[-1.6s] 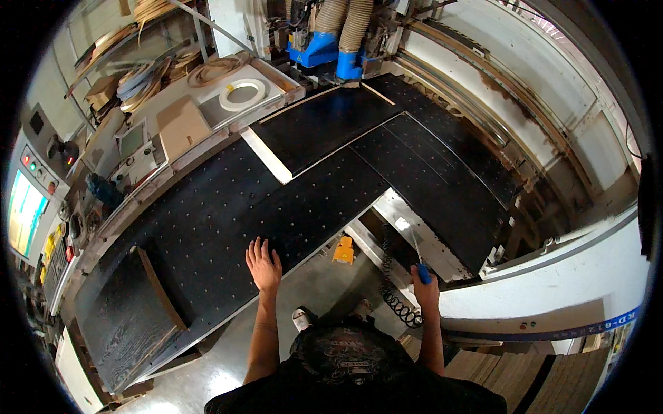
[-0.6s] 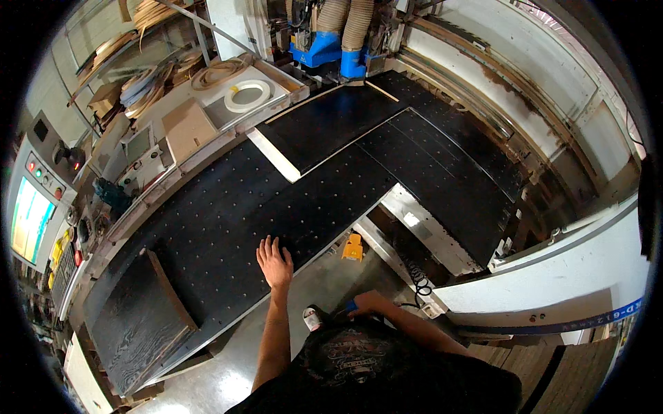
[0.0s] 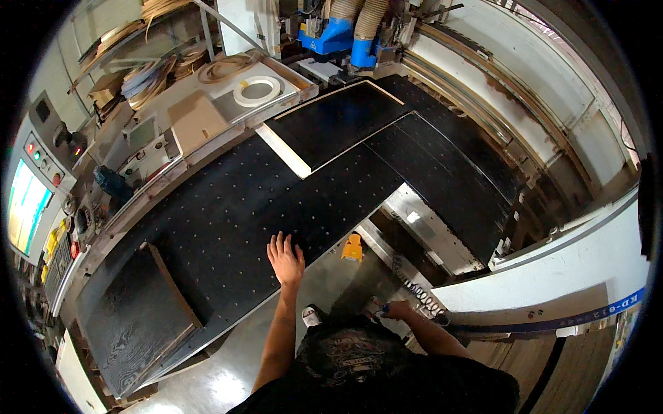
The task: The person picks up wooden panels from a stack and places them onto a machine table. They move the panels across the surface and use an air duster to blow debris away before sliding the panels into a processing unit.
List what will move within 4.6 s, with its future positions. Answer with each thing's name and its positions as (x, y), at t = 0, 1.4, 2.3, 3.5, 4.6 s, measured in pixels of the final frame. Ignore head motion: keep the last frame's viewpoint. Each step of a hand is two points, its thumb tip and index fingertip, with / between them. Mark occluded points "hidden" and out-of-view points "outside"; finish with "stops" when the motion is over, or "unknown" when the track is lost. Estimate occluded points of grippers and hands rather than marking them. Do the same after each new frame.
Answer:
blue air duster gun: (383, 308) (471, 282) hidden hidden hidden
black framed wooden panel: (335, 121) (335, 121) (335, 121) (335, 121) (261, 150)
left hand: (295, 246)/(287, 236) (285, 251)/(278, 239) (301, 245)/(285, 236) (315, 249)/(298, 236) (286, 206)/(278, 190)
right hand: (377, 317)/(389, 316) (469, 273)/(465, 281) (448, 283)/(450, 281) (449, 287)/(444, 288) (394, 261)/(391, 261)

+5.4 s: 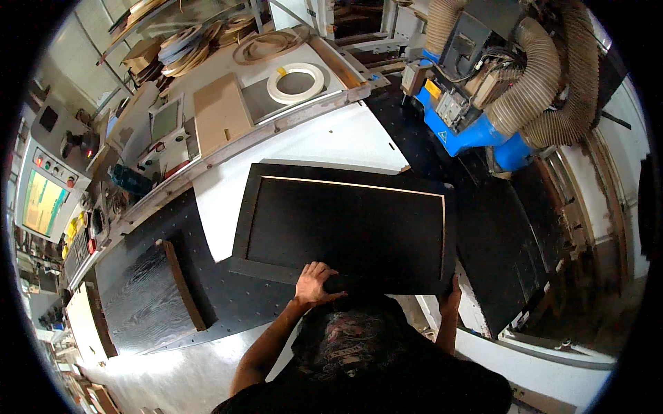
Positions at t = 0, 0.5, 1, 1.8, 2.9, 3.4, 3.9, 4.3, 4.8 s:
black framed wooden panel: (347, 226) (358, 224) (362, 174) (198, 125) (296, 201) (302, 175) (304, 173) (304, 170) (300, 177)
white backing board: (295, 150) (295, 150) (295, 150) (295, 150) (295, 150) (295, 150) (295, 150) (295, 150) (202, 210)
left hand: (342, 292)/(335, 273) (351, 290)/(349, 267) (381, 274)/(369, 220) (192, 104)/(168, 102) (265, 265)/(259, 264) (275, 237)/(277, 240) (227, 247)/(213, 253) (235, 253)/(216, 256) (229, 251)/(213, 255)
right hand: (452, 277)/(449, 270) (486, 278)/(486, 267) (562, 194)/(569, 157) (274, 224)/(265, 239) (422, 184)/(428, 200) (403, 154)/(411, 158) (396, 167)/(409, 158) (396, 172)/(409, 158) (396, 175)/(411, 170)

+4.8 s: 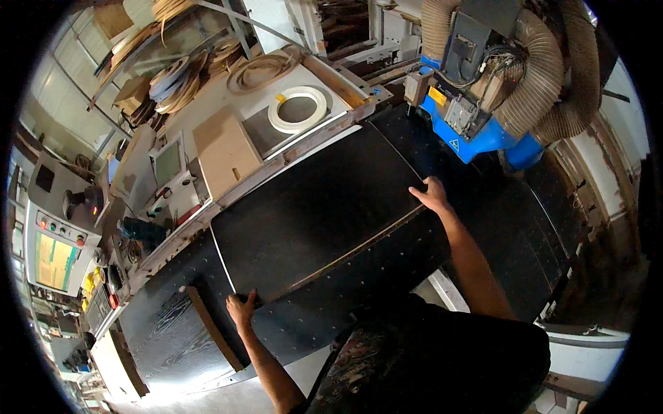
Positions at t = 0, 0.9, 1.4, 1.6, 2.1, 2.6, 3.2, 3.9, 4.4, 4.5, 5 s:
black framed wooden panel: (316, 209) (350, 185) (351, 186) (354, 184) (351, 182) (352, 175) (344, 174) (328, 179) stops
white backing board: (222, 261) (264, 233) (263, 232) (265, 229) (262, 227) (259, 230) (255, 235) stops
left hand: (253, 290)/(238, 296) (301, 274)/(274, 271) (303, 277)/(274, 268) (299, 269)/(271, 264) (302, 269)/(283, 258) (301, 272)/(272, 270) (300, 280)/(274, 274) (304, 279)/(277, 272) (306, 270)/(277, 266) stops
right hand: (411, 190)/(425, 182) (418, 198)/(435, 187) (406, 203)/(424, 190) (403, 197)/(420, 184) (412, 198)/(425, 183) (415, 185)/(424, 171) (396, 121)/(419, 125) (400, 122)/(420, 124) (416, 181)/(431, 171) (420, 189)/(431, 181) (406, 194)/(424, 183)

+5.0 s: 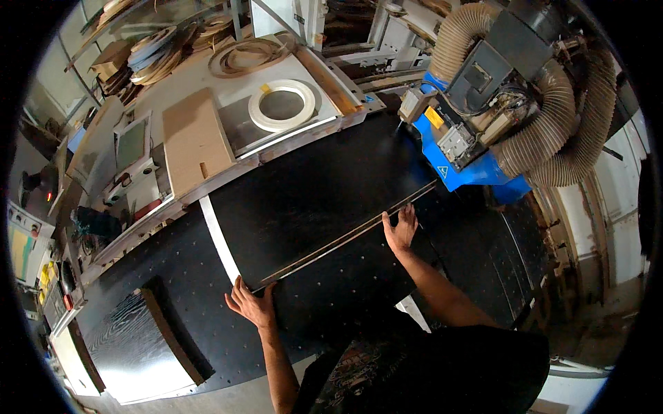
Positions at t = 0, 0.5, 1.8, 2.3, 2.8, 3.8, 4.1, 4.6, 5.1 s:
black framed wooden panel: (316, 197) (318, 198) (383, 214) stops
left hand: (271, 285)/(240, 278) (272, 284)/(239, 273) (298, 279)/(284, 271) (307, 312)/(294, 304) (320, 311)/(307, 302) (302, 380)/(293, 373) (207, 380)/(183, 393) (198, 374)/(175, 379) (194, 368)/(171, 372)
right hand: (384, 214)/(404, 205) (384, 213)/(403, 204) (516, 393)/(513, 391) (515, 395)/(513, 392) (453, 357)/(448, 354) (413, 345)/(410, 335) (349, 375)/(344, 363) (359, 373)/(360, 365) (387, 378)/(386, 374)

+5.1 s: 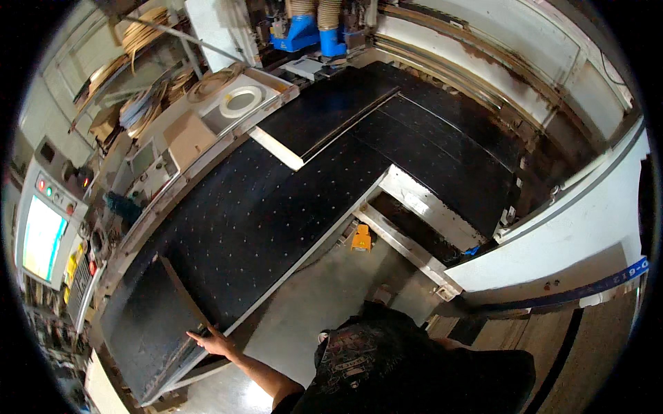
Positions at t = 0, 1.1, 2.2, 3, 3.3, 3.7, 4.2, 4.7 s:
blue air duster gun: (471, 252) hidden (385, 233) (352, 237) (377, 219) (379, 221) (390, 230) (433, 251)
left hand: (204, 326)/(184, 335) (334, 246)/(320, 228) (359, 249)/(353, 238) (353, 231)/(356, 237) (361, 230)/(362, 228) (336, 219)/(334, 210) (331, 215)/(331, 212) (331, 214)/(331, 212)
right hand: (404, 308)/(405, 308) (468, 248)/(466, 248) (380, 240)/(383, 251) (349, 250)/(357, 231) (372, 233)/(382, 223) (377, 232)/(384, 225) (393, 242)/(390, 242) (442, 256)/(433, 255)

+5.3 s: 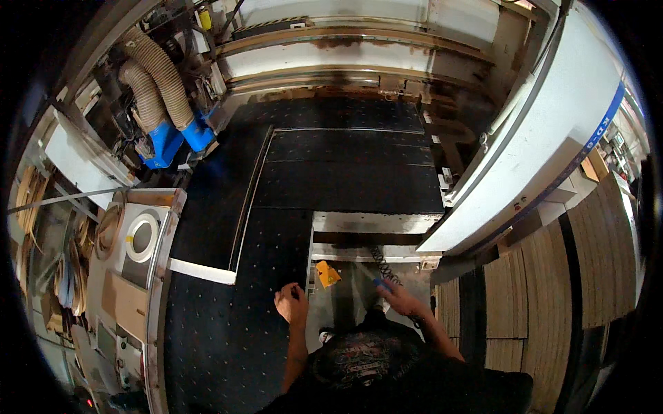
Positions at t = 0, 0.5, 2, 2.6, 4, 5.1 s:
blue air duster gun: (383, 285) (439, 253) hidden hidden hidden (360, 252)
right hand: (380, 288)/(379, 283) (443, 250)/(431, 254) (372, 319)/(369, 317) (358, 329)/(358, 329) (370, 310)/(383, 311) (365, 248)/(358, 256)

